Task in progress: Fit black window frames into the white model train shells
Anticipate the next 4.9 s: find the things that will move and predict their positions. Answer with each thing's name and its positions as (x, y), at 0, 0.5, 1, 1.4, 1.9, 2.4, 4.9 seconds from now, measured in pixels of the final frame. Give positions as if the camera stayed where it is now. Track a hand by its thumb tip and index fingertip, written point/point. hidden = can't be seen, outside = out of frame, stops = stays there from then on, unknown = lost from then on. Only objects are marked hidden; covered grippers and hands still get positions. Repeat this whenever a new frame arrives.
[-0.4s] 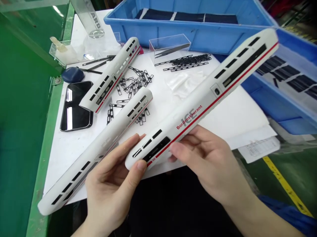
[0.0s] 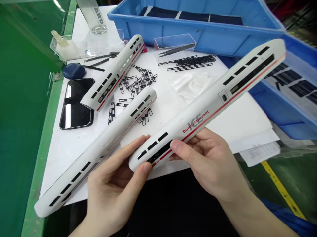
white ICE train shell with red stripe: (208, 107) (204, 97) (202, 101) (191, 93) (183, 98) (205, 96) outside
left hand: (150, 159)/(147, 138) (153, 157)/(154, 137) (157, 166)/(155, 139) (155, 162)/(151, 135) (149, 165)/(148, 134) (154, 186)/(154, 138) outside
right hand: (171, 142)/(170, 134) (166, 137)/(166, 128) (157, 159)/(161, 140) (151, 155)/(157, 132) (142, 164)/(160, 132) (147, 186)/(162, 128) (209, 148)/(199, 146)

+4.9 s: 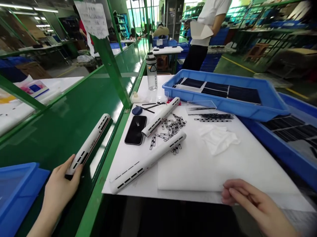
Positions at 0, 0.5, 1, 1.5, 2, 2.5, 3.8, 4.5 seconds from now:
white ICE train shell with red stripe: (90, 143) (92, 147) (90, 154) (90, 154) (90, 154) (90, 154) hidden hidden
white Bordrestaurant train shell with red stripe: (151, 160) (151, 160) (154, 157) (152, 158) (159, 155) hidden (192, 173) (189, 180)
long black window frame strip: hidden hidden hidden hidden hidden (204, 118) (230, 165) (215, 169)
left hand: (83, 165)/(75, 157) (75, 177)/(66, 172) (136, 181)/(137, 163) (124, 185)/(128, 170) (146, 176)/(144, 160) unknown

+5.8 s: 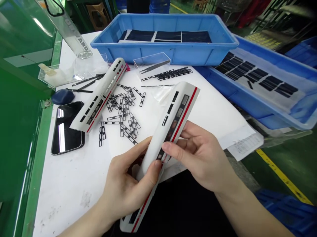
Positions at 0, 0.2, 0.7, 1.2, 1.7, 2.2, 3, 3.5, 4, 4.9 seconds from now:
white Bordrestaurant train shell with red stripe: (158, 155) (156, 154) (160, 155) (160, 157) (160, 162) (166, 168) (170, 199) (167, 208) (169, 200) (169, 199)
long black window frame strip: (173, 128) (171, 126) (171, 130) (171, 130) (175, 133) (181, 140) (174, 184) (171, 189) (174, 182) (172, 178)
left hand: (159, 160)/(161, 136) (159, 159)/(159, 134) (160, 157)/(157, 135) (159, 156)/(157, 135) (156, 162)/(157, 139) (160, 167)/(165, 142) (169, 178)/(171, 148) (171, 173)/(175, 147) (174, 174)/(175, 141) (174, 169)/(173, 138)
right hand: (161, 147)/(161, 133) (162, 141)/(161, 129) (168, 124)/(167, 118) (176, 110)/(174, 106) (188, 99)/(183, 99) (192, 117)/(198, 104) (177, 150)/(185, 140) (168, 165)/(177, 156) (174, 159)/(180, 150) (170, 163)/(170, 151)

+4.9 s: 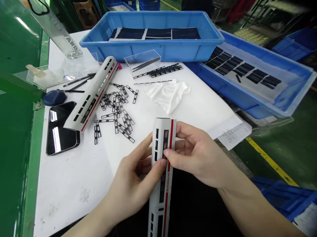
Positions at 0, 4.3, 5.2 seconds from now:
white Bordrestaurant train shell with red stripe: (160, 184) (136, 139) (125, 163)
long black window frame strip: (163, 166) (143, 125) (147, 134)
dark tinted window strip: hidden (195, 54) (155, 101)
left hand: (165, 159)/(164, 130) (126, 145)/(128, 134) (130, 159)/(142, 132)
right hand: (161, 153)/(161, 142) (190, 59)/(190, 60) (157, 106)/(148, 109)

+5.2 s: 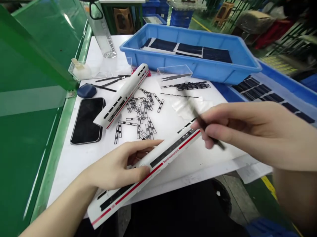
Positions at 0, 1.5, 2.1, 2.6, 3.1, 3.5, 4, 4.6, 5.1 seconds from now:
white Bordrestaurant train shell with red stripe: (146, 171) (161, 169) (179, 169) (187, 171) (190, 182) (183, 189) (179, 184) (180, 182) (181, 174)
dark tinted window strip: (202, 122) (186, 134) (198, 152) (199, 153) (199, 156) (193, 161) (189, 158) (189, 153) (197, 150)
left hand: (152, 169)/(166, 143) (169, 163)/(173, 137) (168, 174)/(168, 146) (176, 174)/(175, 151) (187, 175)/(187, 160) (190, 178)/(192, 159) (189, 176)/(194, 162) (189, 183)/(194, 152) (187, 190)/(184, 143)
right hand: (203, 128)/(192, 128) (208, 138)/(208, 132) (233, 119)/(222, 114) (226, 125)/(218, 122) (213, 140)/(208, 129) (194, 154)/(196, 131) (186, 163)/(187, 143) (184, 169)/(184, 147) (191, 156)/(192, 137)

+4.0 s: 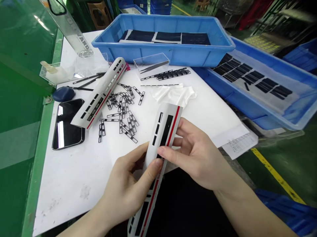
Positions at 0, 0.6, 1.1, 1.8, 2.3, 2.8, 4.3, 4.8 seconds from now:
white Bordrestaurant train shell with red stripe: (154, 169) (155, 166) (158, 160) (161, 153) (160, 152) (157, 158) (199, 163) (209, 177)
dark tinted window strip: (162, 144) (162, 139) (171, 134) (176, 132) (173, 130) (172, 131) (225, 155) (224, 162)
left hand: (165, 160)/(170, 147) (166, 167)/(168, 137) (165, 173)/(161, 131) (166, 170)/(163, 131) (166, 169)/(166, 133) (164, 180)/(168, 137) unknown
right hand: (158, 148)/(157, 129) (156, 154)/(157, 134) (164, 141)/(165, 123) (159, 163)/(160, 140) (154, 164)/(154, 146) (156, 161)/(157, 145) (261, 124)/(257, 118) (255, 116)/(219, 140)

